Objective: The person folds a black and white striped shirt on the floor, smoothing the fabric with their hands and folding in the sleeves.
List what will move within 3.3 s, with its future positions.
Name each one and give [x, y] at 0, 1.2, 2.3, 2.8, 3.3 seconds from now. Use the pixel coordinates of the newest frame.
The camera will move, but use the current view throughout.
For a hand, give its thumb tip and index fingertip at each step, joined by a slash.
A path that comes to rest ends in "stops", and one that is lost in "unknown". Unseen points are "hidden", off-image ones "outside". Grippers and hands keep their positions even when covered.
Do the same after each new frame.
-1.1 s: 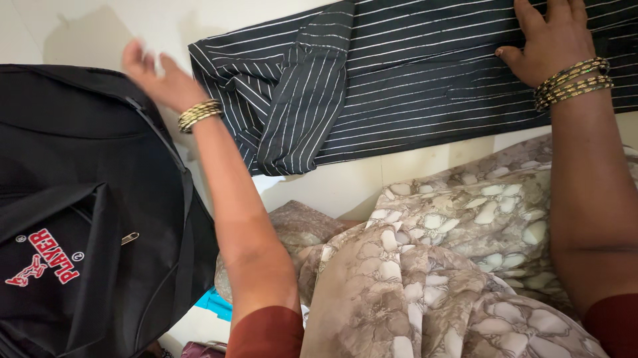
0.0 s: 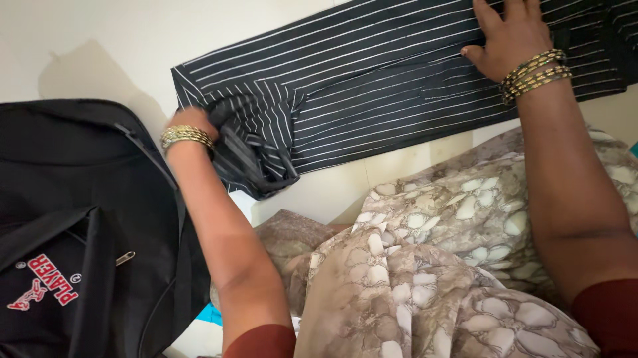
black and white striped shirt: [399, 89] [402, 71] [396, 62] stops
left hand: [213, 129]/[210, 120] [260, 66]/[227, 54] [225, 55]/[181, 42] [345, 29]/outside [254, 43]/[215, 26]

